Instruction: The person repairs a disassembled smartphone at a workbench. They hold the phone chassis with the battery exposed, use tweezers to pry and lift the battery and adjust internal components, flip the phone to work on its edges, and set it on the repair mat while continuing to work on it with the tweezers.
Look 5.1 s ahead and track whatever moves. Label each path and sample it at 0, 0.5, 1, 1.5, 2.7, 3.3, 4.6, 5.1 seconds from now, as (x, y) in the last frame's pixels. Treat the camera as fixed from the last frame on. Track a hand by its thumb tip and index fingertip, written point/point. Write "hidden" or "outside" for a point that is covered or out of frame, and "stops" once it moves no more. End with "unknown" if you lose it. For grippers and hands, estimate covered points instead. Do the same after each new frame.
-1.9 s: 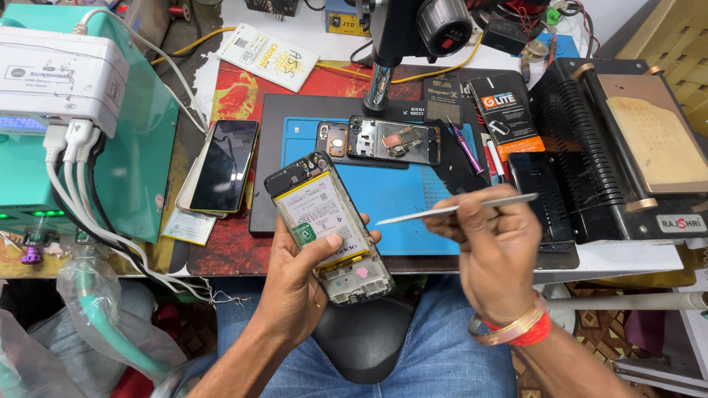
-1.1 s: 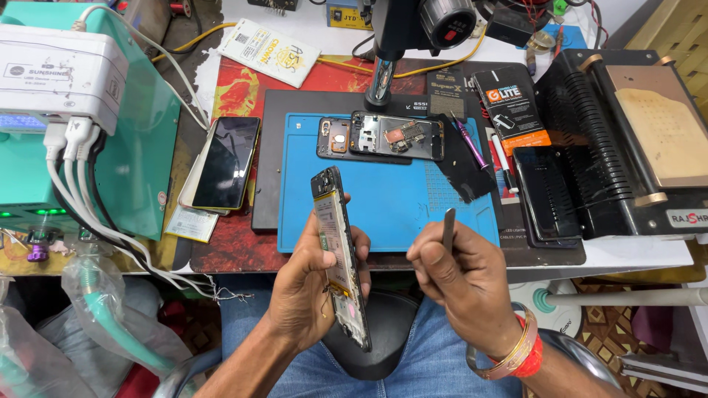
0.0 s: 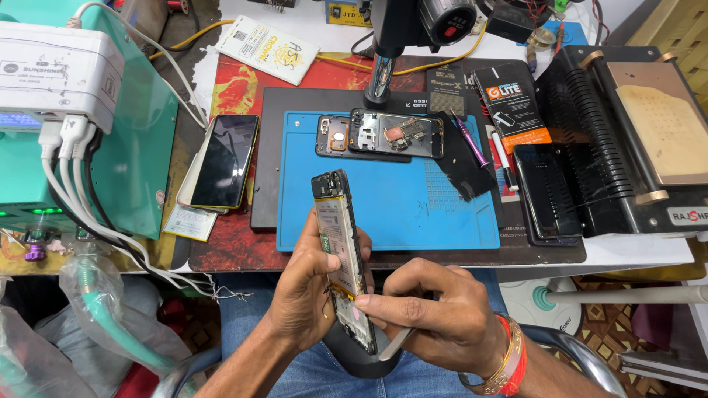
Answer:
phone chassis with exposed battery: (343, 260) (343, 260) (343, 259) (352, 254) (346, 239) (351, 246) (348, 224) (378, 208)
metal tweezers: (406, 331) (405, 333) (414, 327) (408, 307) (426, 250) (426, 254) (440, 231) (475, 205)
left hand: (335, 259)/(349, 207) (334, 260)/(348, 208) (333, 261)/(347, 206) (349, 260)/(347, 206) (347, 248)/(333, 197) (344, 251)/(341, 203) (349, 232)/(338, 197) (332, 217)/(321, 202)
right hand: (371, 322)/(360, 305) (369, 324)/(358, 306) (371, 319)/(369, 296) (395, 308)/(382, 290) (397, 257)/(387, 264) (392, 269)/(387, 272) (395, 258)/(391, 241) (430, 214)/(429, 200)

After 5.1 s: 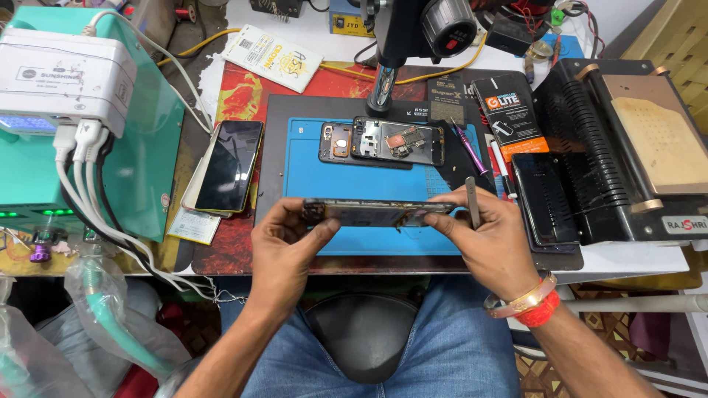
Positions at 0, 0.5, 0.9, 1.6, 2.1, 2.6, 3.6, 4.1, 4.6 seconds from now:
phone chassis with exposed battery: (378, 213) (374, 213) (375, 214) (375, 212) (383, 211) (376, 211) (373, 200) stops
metal tweezers: (475, 212) (463, 206) (465, 207) (468, 207) (475, 203) (470, 201) (473, 193) stops
left hand: (333, 222)/(322, 207) (336, 224)/(329, 211) (335, 226)/(329, 216) (337, 224)/(329, 209) (341, 224)/(335, 212) (337, 223)/(330, 211) (316, 209)/(311, 177) (315, 209)/(305, 175) (290, 198)/(325, 191)
right hand: (430, 220)/(429, 206) (422, 215)/(422, 202) (421, 216)/(423, 203) (423, 214)/(424, 203) (432, 211)/(432, 198) (428, 211)/(429, 195) (441, 195)/(431, 189) (447, 193)/(434, 188) (440, 199)/(427, 187)

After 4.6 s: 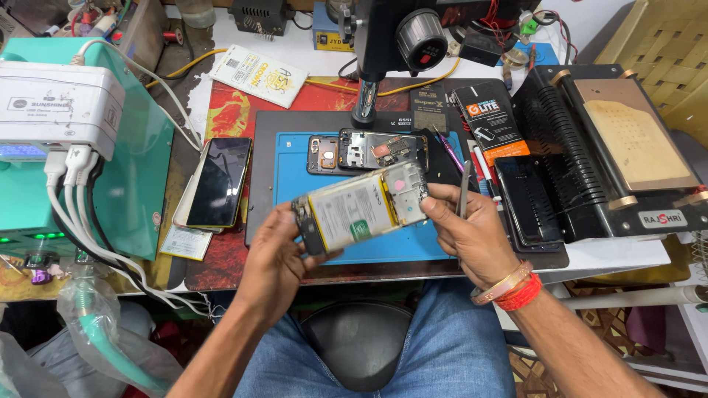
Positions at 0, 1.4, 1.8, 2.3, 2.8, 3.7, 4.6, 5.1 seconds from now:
phone chassis with exposed battery: (361, 208) (354, 264) (349, 264) (346, 257) (346, 258) (344, 257) (356, 264) (366, 271)
metal tweezers: (464, 198) (438, 220) (433, 223) (431, 226) (431, 227) (429, 229) (428, 235) (417, 239)
left hand: (281, 211)/(316, 203) (321, 229)/(379, 227) (312, 225)/(377, 226) (310, 224)/(372, 219) (310, 226)/(371, 220) (306, 224)/(369, 219) (349, 247)/(344, 205) (373, 270)/(358, 221)
right hand: (428, 205)/(415, 193) (404, 230)/(399, 238) (402, 231)/(400, 241) (396, 236)/(396, 245) (396, 237)/(394, 248) (398, 235)/(389, 241) (391, 247)/(386, 253) (383, 262)/(382, 269)

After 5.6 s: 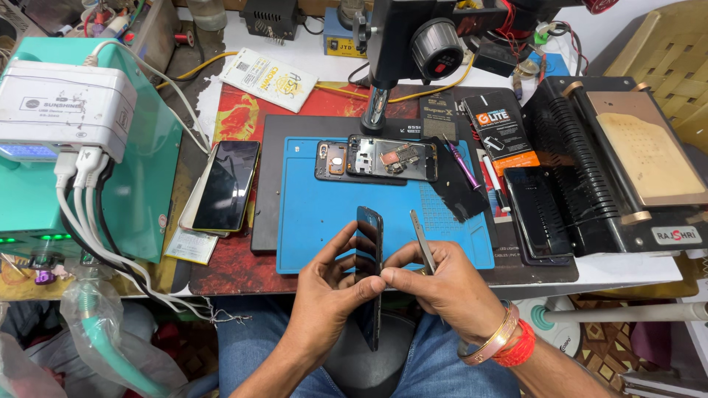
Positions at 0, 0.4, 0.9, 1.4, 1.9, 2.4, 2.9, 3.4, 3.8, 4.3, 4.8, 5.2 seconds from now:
metal tweezers: (425, 247) (426, 246) (429, 244) (434, 242) stops
left hand: (383, 281)/(357, 224) (386, 282)/(356, 223) (388, 290)/(358, 228) (391, 289)/(369, 232) (394, 289)/(358, 231) (395, 291)/(355, 230) (398, 291)/(354, 229) (398, 290)/(354, 227) (399, 291)/(353, 226) (403, 296)/(353, 222) stops

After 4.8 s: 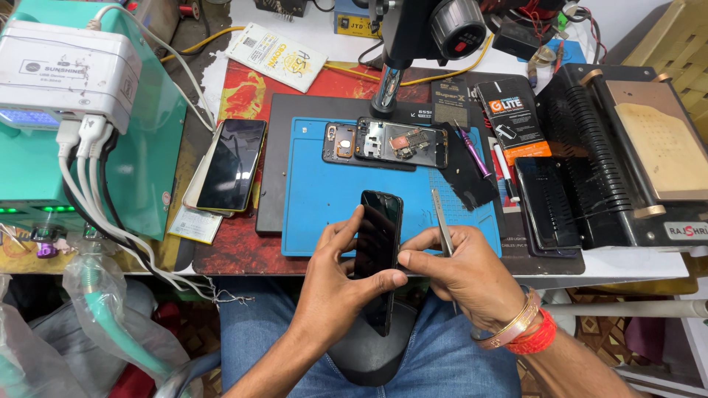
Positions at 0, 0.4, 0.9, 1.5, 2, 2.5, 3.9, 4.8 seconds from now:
phone chassis with exposed battery: (377, 261) (377, 259) (396, 279) (402, 288) (393, 271) (388, 266) (384, 262) (381, 260)
metal tweezers: (444, 227) (441, 228) (459, 236) (469, 250) (467, 242) (463, 238) (452, 233) (447, 232)
left hand: (405, 281)/(358, 208) (406, 283)/(358, 207) (398, 284)/(393, 217) (395, 300)/(404, 226) (409, 290)/(381, 204) (415, 292)/(373, 205) (409, 282)/(370, 208) (409, 277)/(366, 206)
right hand: (407, 257)/(407, 264) (406, 257)/(407, 263) (414, 267)/(409, 271) (411, 286)/(411, 278) (415, 270)/(413, 271) (416, 267)/(415, 271) (409, 257)/(410, 263) (407, 255)/(406, 259)

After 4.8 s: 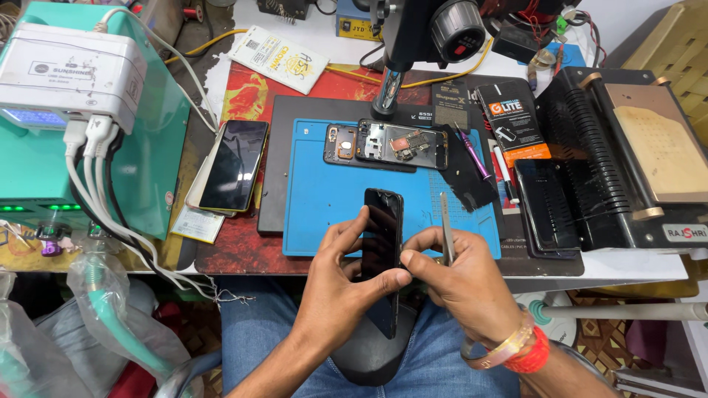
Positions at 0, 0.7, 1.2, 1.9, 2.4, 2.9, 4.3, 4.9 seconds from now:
phone chassis with exposed battery: (382, 261) (376, 258) (368, 252) (369, 258) (370, 259) (361, 239) (372, 189) (376, 182)
metal tweezers: (447, 233) (443, 233) (459, 221) (467, 219) (454, 227) (446, 220) (447, 177) (452, 166)
left hand: (409, 278)/(367, 207) (401, 268)/(358, 207) (346, 238)/(387, 220) (368, 242)/(390, 223) (372, 243)/(386, 226) (354, 234)/(360, 216) (315, 186)/(339, 192) (324, 185)/(335, 175)
right hand: (407, 256)/(406, 260) (404, 251)/(402, 257) (428, 228)/(416, 237) (429, 227)/(421, 231) (420, 237)/(410, 245) (422, 229)/(409, 236) (419, 185)/(411, 180) (421, 174)/(418, 165)

